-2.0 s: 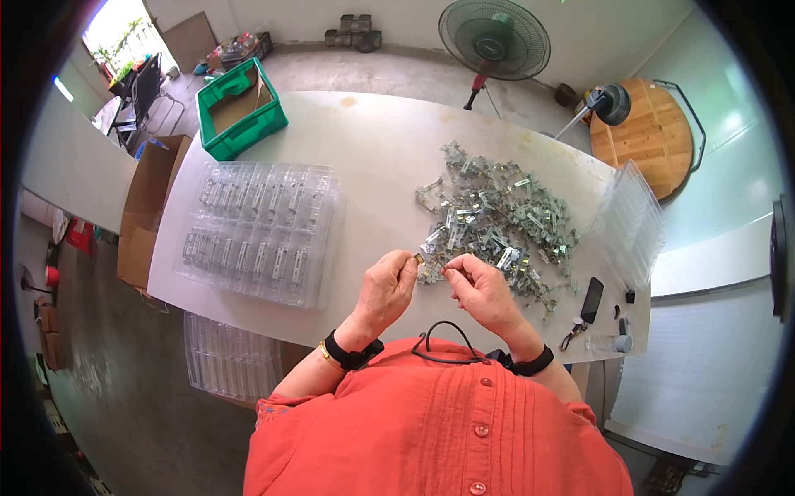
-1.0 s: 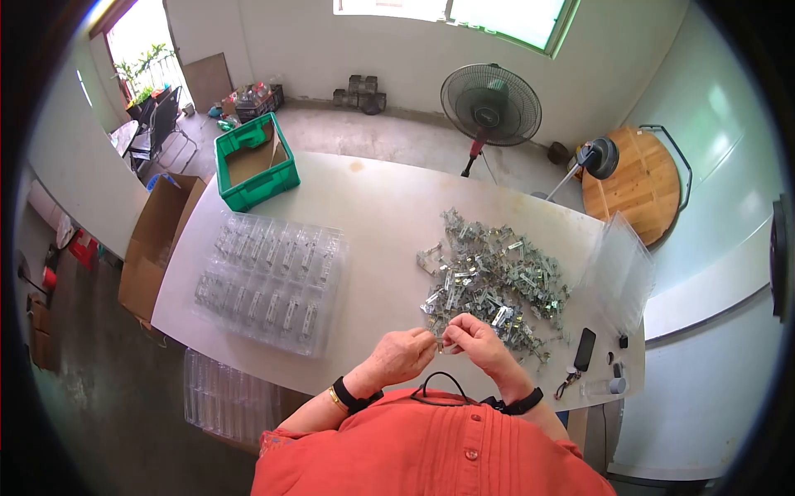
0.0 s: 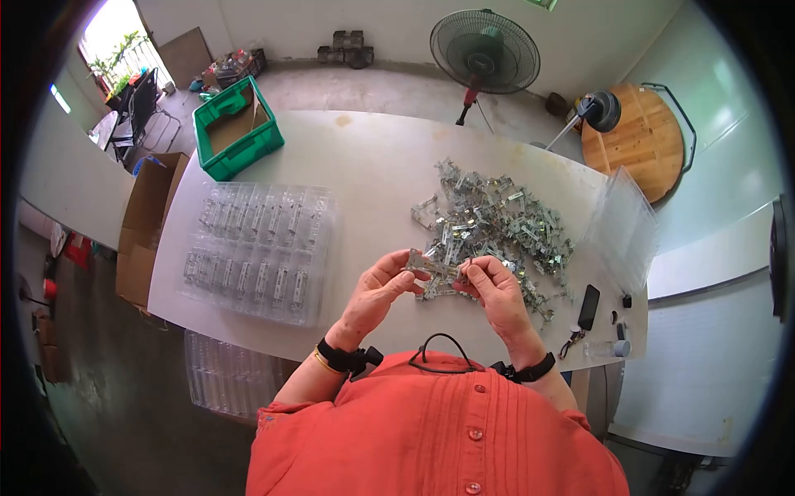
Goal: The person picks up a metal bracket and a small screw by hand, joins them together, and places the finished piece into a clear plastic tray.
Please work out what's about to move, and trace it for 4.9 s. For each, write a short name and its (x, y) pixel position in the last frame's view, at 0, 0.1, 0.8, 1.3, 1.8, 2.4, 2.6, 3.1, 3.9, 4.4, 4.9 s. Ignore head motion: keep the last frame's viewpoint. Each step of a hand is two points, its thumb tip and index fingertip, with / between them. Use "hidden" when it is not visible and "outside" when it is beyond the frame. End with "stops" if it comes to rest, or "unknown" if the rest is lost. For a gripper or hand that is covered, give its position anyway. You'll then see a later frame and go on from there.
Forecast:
metal hinge bracket: (431, 267) (433, 267) (422, 296) (423, 285) (428, 288) (430, 290) (415, 298) (431, 290) (439, 290) (434, 289) (449, 288)
thin metal pin: (470, 262) (469, 262) (436, 285) (433, 286) (433, 287) (455, 274) (439, 281) (440, 285) (448, 279) (453, 283) (469, 267)
left hand: (410, 274)/(420, 252) (412, 273)/(422, 252) (423, 279)/(431, 284) (420, 284)/(423, 280) (421, 288)/(423, 282) (425, 293)/(431, 291) (417, 282)/(427, 285) (424, 289)/(430, 281) (427, 295)/(430, 291) (435, 295)/(433, 282) (431, 295)/(438, 295)
right hand: (473, 267)/(466, 267) (473, 267)/(465, 268) (447, 289)/(444, 290) (444, 294)/(444, 296) (443, 293)/(440, 285) (457, 276)/(456, 276) (450, 286)/(448, 287) (450, 288)/(445, 287) (452, 282)/(449, 282) (460, 284)/(460, 287) (474, 271)/(475, 271)

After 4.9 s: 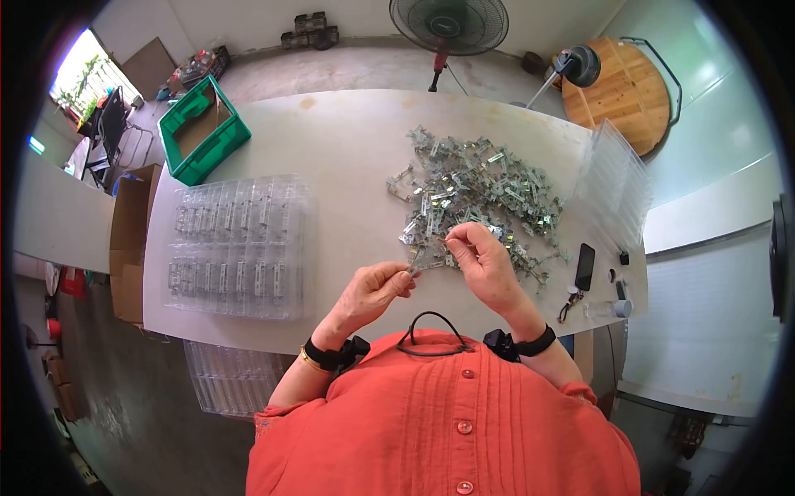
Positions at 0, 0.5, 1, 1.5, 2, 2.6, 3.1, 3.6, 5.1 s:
metal hinge bracket: (426, 264) (406, 256) (402, 259) (420, 264) (408, 269) (280, 199) (288, 204) (287, 202) (284, 214)
thin metal pin: (445, 239) (421, 254) (423, 263) (432, 244) (424, 242) (429, 246) (431, 250) (432, 250) hidden
left hand: (407, 274)/(416, 273) (407, 268)/(400, 250) (403, 270)/(397, 257) (410, 278)/(412, 278) (409, 275)/(400, 267) (277, 213)/(275, 217) (284, 213)/(277, 218) (287, 208)/(278, 214) outside/(240, 477)
right hand: (451, 243)/(452, 243) (430, 260)/(433, 257) (433, 266)/(434, 262) (442, 242)/(437, 241) (431, 239)/(427, 241) (436, 242)/(432, 244) (439, 247)/(436, 249) (439, 246)/(436, 248) (431, 268)/(428, 270)

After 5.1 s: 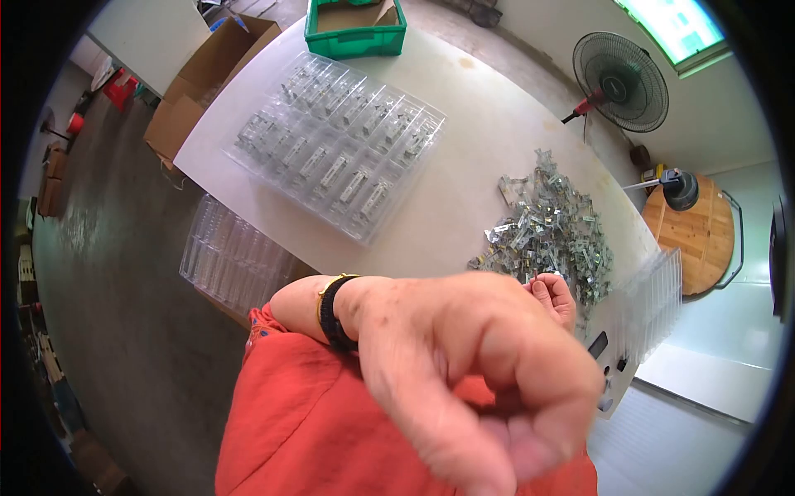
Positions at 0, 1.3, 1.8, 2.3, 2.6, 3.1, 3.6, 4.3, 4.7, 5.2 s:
thin metal pin: hidden hidden hidden (438, 335) (447, 331) (461, 326) (475, 326) (488, 322) stops
empty clear plastic tray: (236, 254) (236, 254) (236, 254) (233, 253) (224, 252) (196, 290) (233, 190) (342, 137) (350, 136) (355, 133)
left hand: outside/(484, 464) (226, 296)/(228, 299) (226, 278)/(225, 275) (237, 274)/(236, 271) (227, 272)/(228, 269) (195, 305)/(193, 302) (220, 207)/(213, 206) (311, 146)/(303, 146) (320, 148)/(312, 146) (326, 147)/(320, 146)
right hand: (538, 281)/(532, 281) (466, 325)/(467, 327) (477, 332)/(478, 334) (440, 335)/(442, 339) (439, 326)/(441, 330) (461, 318)/(462, 320) (480, 328)/(477, 332) (493, 325)/(490, 329) stops

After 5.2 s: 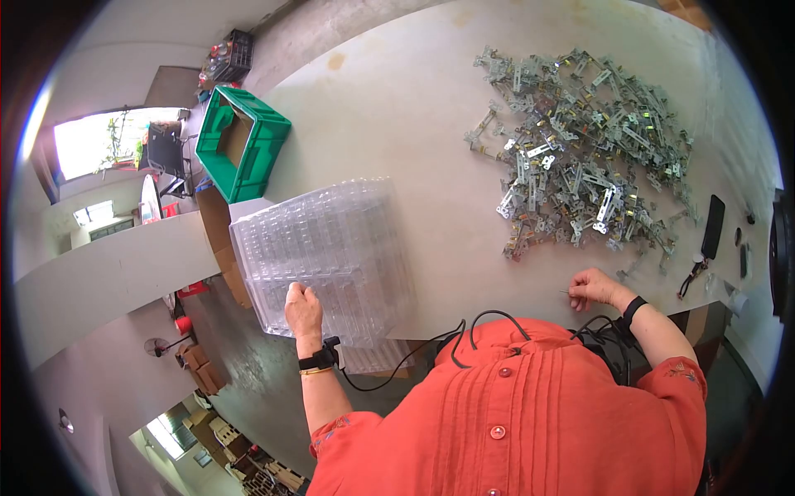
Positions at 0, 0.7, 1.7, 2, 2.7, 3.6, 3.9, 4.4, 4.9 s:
thin metal pin: (566, 291) (565, 292) (566, 291) (565, 288) (565, 287) (572, 272) (560, 206) (530, 188) (542, 217)
left hand: (307, 288)/(304, 291) (310, 289)/(304, 292) (312, 320)/(301, 319) (311, 332)/(300, 338) (315, 326)/(322, 323) (309, 334)/(313, 333) (315, 341)/(311, 334) (344, 341)/(340, 333) (357, 333)/(355, 325)
right hand: (571, 291)/(572, 297) (571, 291)/(572, 296) (571, 290)/(572, 294) (570, 287)/(571, 290) (569, 286)/(569, 290) (573, 277)/(574, 278) (564, 211)/(568, 207) (532, 189)/(538, 183) (546, 216)/(551, 209)

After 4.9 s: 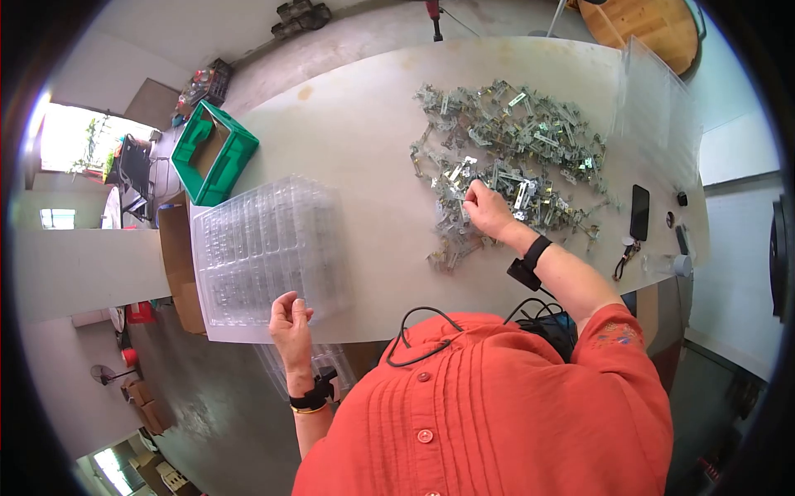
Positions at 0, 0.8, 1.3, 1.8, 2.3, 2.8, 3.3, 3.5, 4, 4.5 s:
thin metal pin: (462, 205) (464, 186) (467, 197) (460, 196) (468, 195) (468, 197) stops
left hand: (297, 301)/(296, 295) (334, 270)/(334, 268) (354, 261)/(353, 259) (374, 229)/(372, 221) (359, 217)/(357, 208) (364, 224)/(356, 206) (371, 240)/(366, 224) (369, 240)/(361, 223) stops
right hand: (466, 203)/(470, 198) (473, 187)/(476, 183) (478, 201)/(479, 194) (473, 203)/(474, 196) (479, 198)/(483, 194) unknown

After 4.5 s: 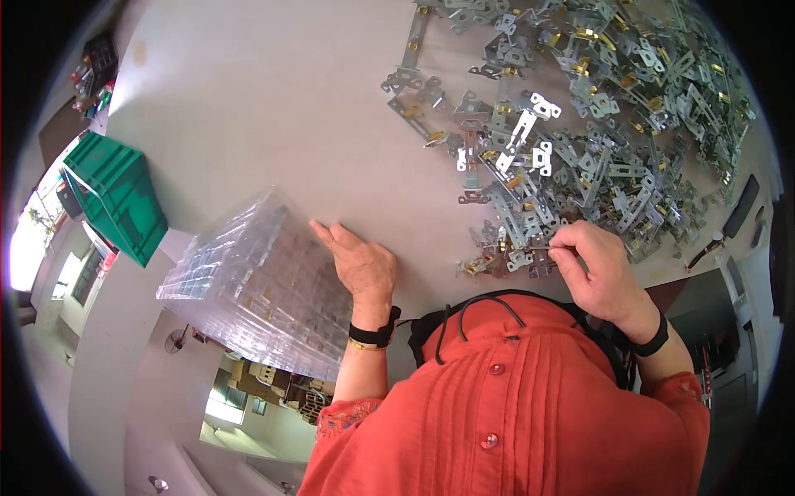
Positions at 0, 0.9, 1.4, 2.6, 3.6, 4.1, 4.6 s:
thin metal pin: (539, 248) (539, 247) (538, 249) hidden (535, 258) (536, 263) (535, 266)
left hand: (366, 242)/(335, 221) (361, 245)/(334, 219) (357, 248)/(328, 225) (346, 258)/(314, 239) (333, 287)/(295, 275) (331, 298)/(294, 286) (327, 312)/(289, 305)

